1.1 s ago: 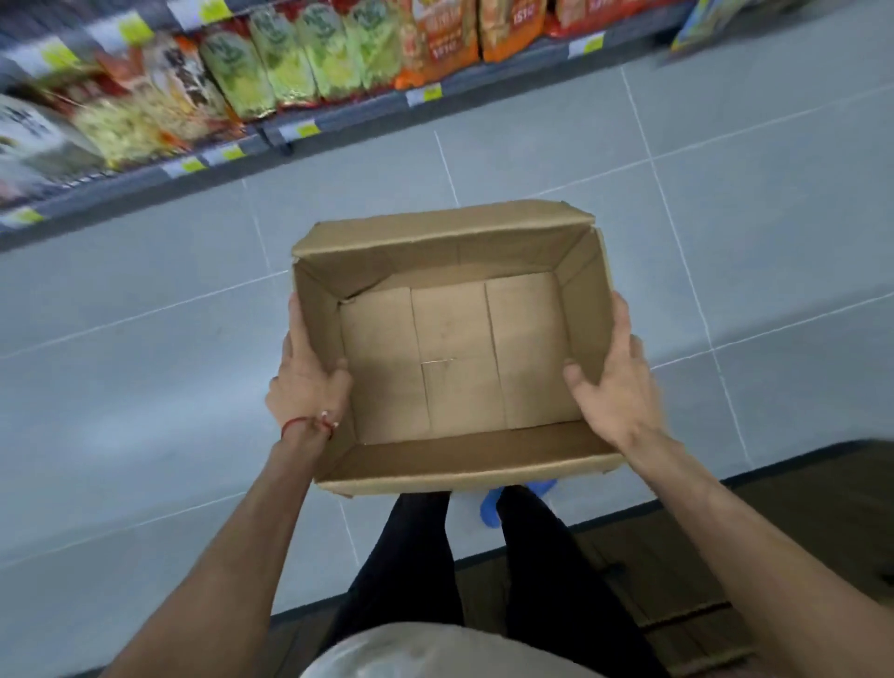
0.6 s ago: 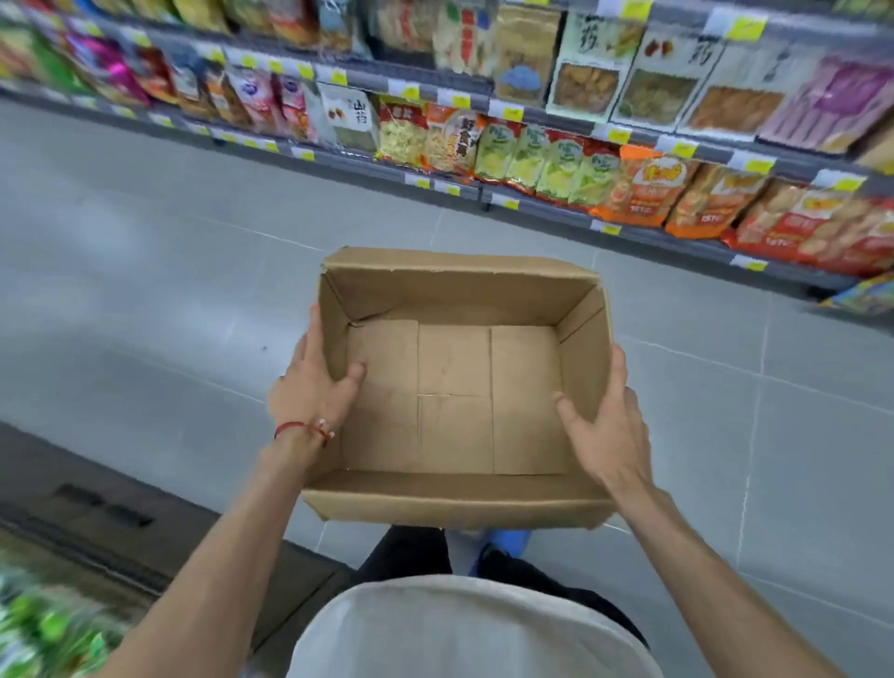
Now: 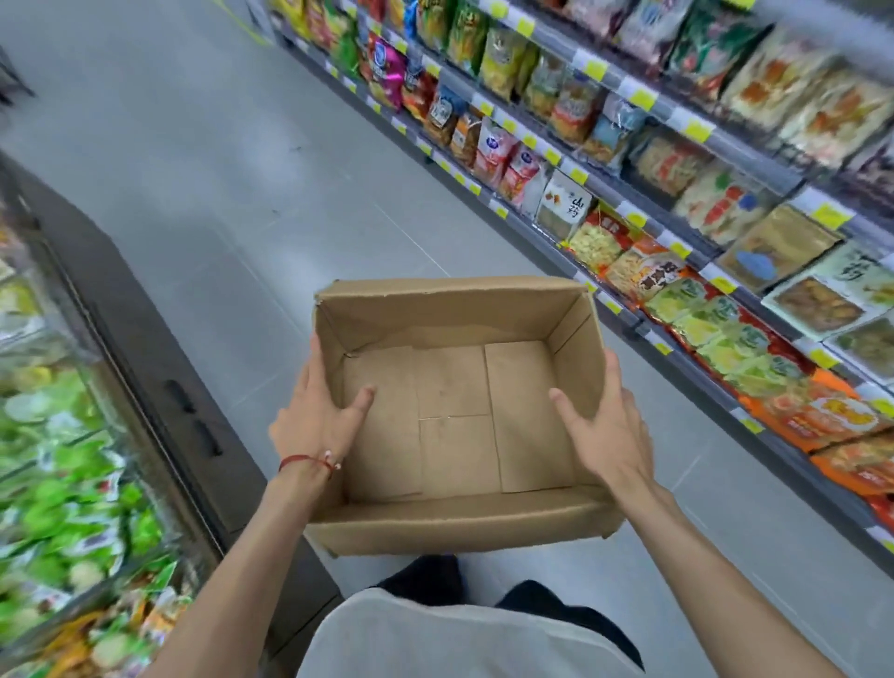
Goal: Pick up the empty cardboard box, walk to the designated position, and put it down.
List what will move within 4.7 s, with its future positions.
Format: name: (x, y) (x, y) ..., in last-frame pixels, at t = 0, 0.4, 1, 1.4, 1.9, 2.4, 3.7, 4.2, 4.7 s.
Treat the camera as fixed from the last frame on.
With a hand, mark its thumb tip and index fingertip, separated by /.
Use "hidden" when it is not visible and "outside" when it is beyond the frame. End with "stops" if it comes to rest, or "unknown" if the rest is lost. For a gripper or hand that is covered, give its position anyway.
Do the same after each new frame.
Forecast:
empty brown cardboard box: (458, 414) (342, 275) (223, 90) (118, 1) outside outside outside outside outside
left hand: (371, 384)/(311, 327) (254, 259)/(185, 211) (139, 91)/(73, 60) (38, 8)/outside outside outside outside outside outside
right hand: (557, 389)/(614, 345) (429, 243)/(469, 197) (283, 57)/(304, 18) outside outside outside outside outside outside

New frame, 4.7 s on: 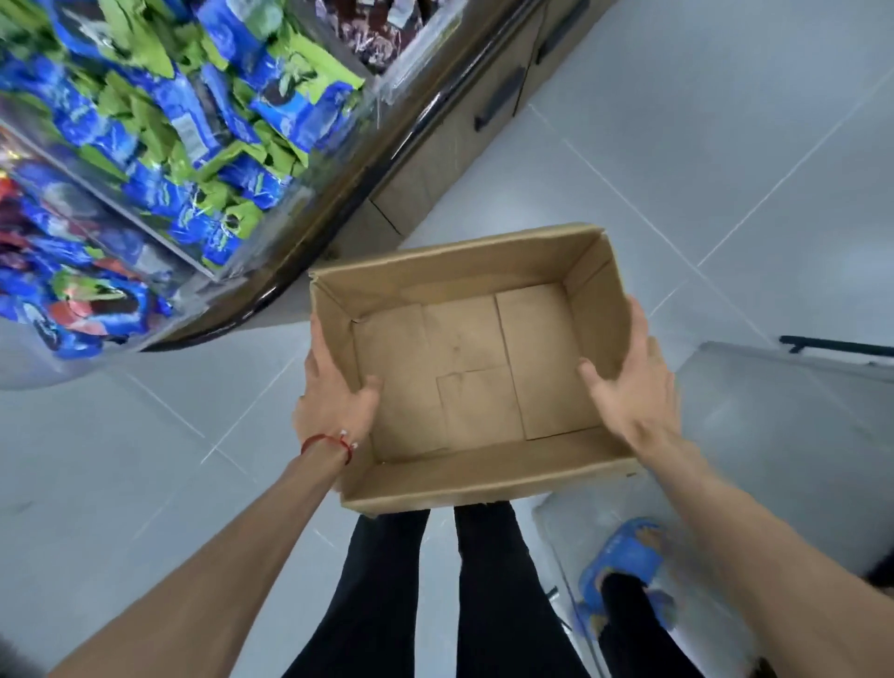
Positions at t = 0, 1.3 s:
empty brown cardboard box: (472, 366) (444, 290)
left hand: (371, 378)/(310, 316) (417, 327)/(359, 333)
right hand: (584, 361)/(637, 297) (502, 259)/(502, 204)

